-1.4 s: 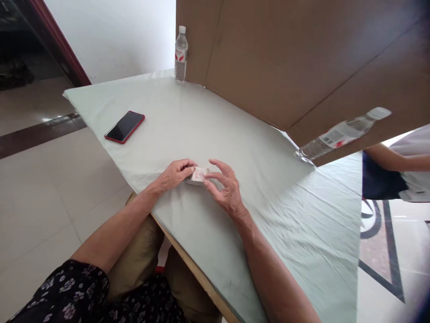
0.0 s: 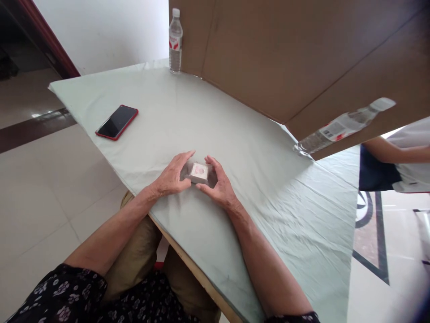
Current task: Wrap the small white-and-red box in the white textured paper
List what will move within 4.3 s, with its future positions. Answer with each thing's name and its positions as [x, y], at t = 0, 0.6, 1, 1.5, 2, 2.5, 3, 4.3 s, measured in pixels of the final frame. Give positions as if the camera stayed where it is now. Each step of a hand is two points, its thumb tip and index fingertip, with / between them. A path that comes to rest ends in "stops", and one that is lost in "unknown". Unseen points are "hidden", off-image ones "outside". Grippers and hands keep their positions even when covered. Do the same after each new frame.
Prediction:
white textured wrapping paper: [199, 174] [199, 175] [198, 175] [197, 175] [194, 172] [198, 173] [209, 168] [211, 167]
left hand: [187, 179]/[196, 151] [188, 181]/[196, 154] [184, 179]/[191, 150] [190, 180]/[194, 153] [195, 177]/[195, 154] [197, 175]/[195, 155] [208, 177]/[208, 151] [199, 169]/[193, 167]
right hand: [196, 184]/[205, 157] [197, 183]/[202, 160] [207, 174]/[206, 162] [202, 173]/[199, 171] [198, 172]/[196, 171] [205, 161]/[200, 165] [223, 137]/[219, 141] [222, 158]/[225, 142]

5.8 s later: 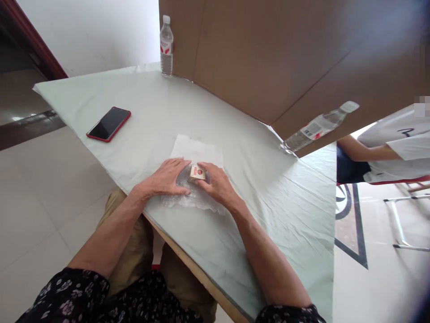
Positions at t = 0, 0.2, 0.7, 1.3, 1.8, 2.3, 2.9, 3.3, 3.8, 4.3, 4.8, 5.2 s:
small white-and-red box: [197, 173] [227, 170] [248, 183] [248, 183] [248, 183] [248, 183] [223, 174] [194, 177] stops
left hand: [190, 192]/[194, 163] [187, 194]/[193, 164] [186, 195]/[191, 163] [175, 188]/[178, 160] [166, 180]/[177, 162] [182, 193]/[185, 171] [179, 194]/[183, 165] stops
right hand: [198, 179]/[198, 163] [224, 178]/[227, 165] [199, 190]/[202, 171] [198, 193]/[204, 172] [198, 192]/[204, 172] [200, 190]/[205, 174] [216, 177]/[222, 163] [193, 183]/[194, 165] stops

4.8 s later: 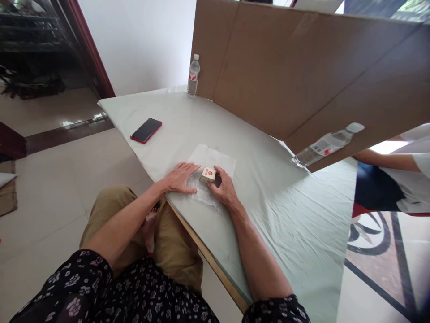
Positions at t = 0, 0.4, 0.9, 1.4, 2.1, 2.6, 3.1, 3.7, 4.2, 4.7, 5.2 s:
left hand: [194, 191]/[199, 167] [194, 191]/[200, 167] [193, 189]/[199, 167] [190, 185]/[198, 166] [188, 184]/[196, 167] [185, 184]/[192, 169] [193, 196]/[199, 193] [195, 183]/[197, 185] [199, 174]/[199, 174] [209, 173]/[204, 176] [208, 178]/[204, 180]
right hand: [208, 183]/[211, 166] [208, 183]/[210, 167] [209, 184]/[210, 167] [208, 183]/[209, 166] [209, 183]/[208, 167] [208, 182]/[209, 165] [209, 183]/[210, 167] [210, 183]/[210, 168] [215, 179]/[216, 177] [215, 177]/[217, 181] [215, 181]/[218, 185]

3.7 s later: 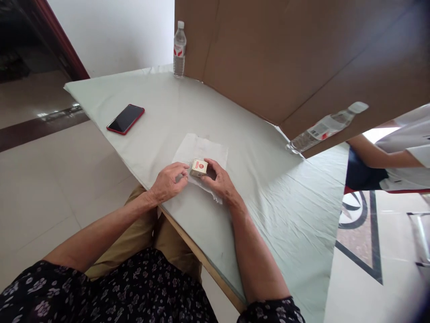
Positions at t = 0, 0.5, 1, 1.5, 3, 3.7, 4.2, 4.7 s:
left hand: [184, 178]/[187, 180] [189, 167]/[189, 167] [200, 166]/[195, 169] [198, 171]/[195, 174] [175, 169]/[170, 159] [186, 168]/[183, 169] [193, 166]/[188, 168] [195, 174]/[199, 176]
right hand: [202, 176]/[202, 159] [206, 172]/[208, 169] [207, 169]/[209, 174] [206, 174]/[210, 178] [195, 180]/[193, 178] [194, 179]/[193, 178] [196, 181]/[196, 179] [210, 177]/[199, 179]

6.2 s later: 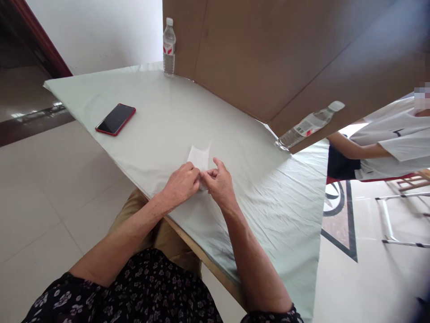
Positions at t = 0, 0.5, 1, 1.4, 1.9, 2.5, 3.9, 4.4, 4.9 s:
left hand: [194, 178]/[197, 179] [192, 177]/[192, 172] [196, 178]/[194, 177] [196, 178]/[201, 172] [197, 178]/[200, 172] [195, 178]/[191, 166] [195, 168]/[191, 175] [197, 180]/[193, 155] [199, 180]/[194, 155]
right hand: [201, 171]/[212, 157] [199, 183]/[196, 161] [211, 166]/[207, 151] [206, 166]/[204, 155] [198, 154]/[201, 156] [200, 164]/[198, 166] [201, 175]/[200, 162] [201, 177]/[207, 163] [198, 175]/[198, 167]

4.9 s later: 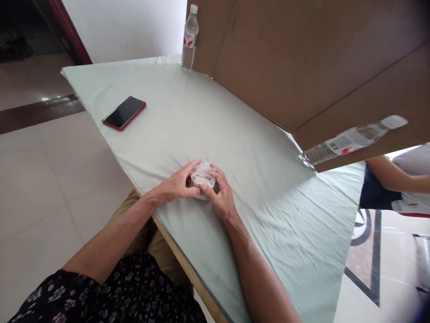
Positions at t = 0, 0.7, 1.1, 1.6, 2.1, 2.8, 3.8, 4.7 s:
left hand: [202, 190]/[201, 160] [200, 189]/[202, 160] [200, 191]/[203, 161] [201, 190]/[203, 160] [200, 189]/[203, 161] [203, 192]/[206, 163] [199, 177]/[203, 173] [197, 181]/[201, 167]
right hand: [201, 185]/[203, 175] [202, 184]/[217, 166] [203, 184]/[215, 167] [205, 183]/[216, 167] [205, 184]/[214, 168] [210, 165]/[213, 156] [209, 197]/[204, 187] [199, 197]/[214, 166]

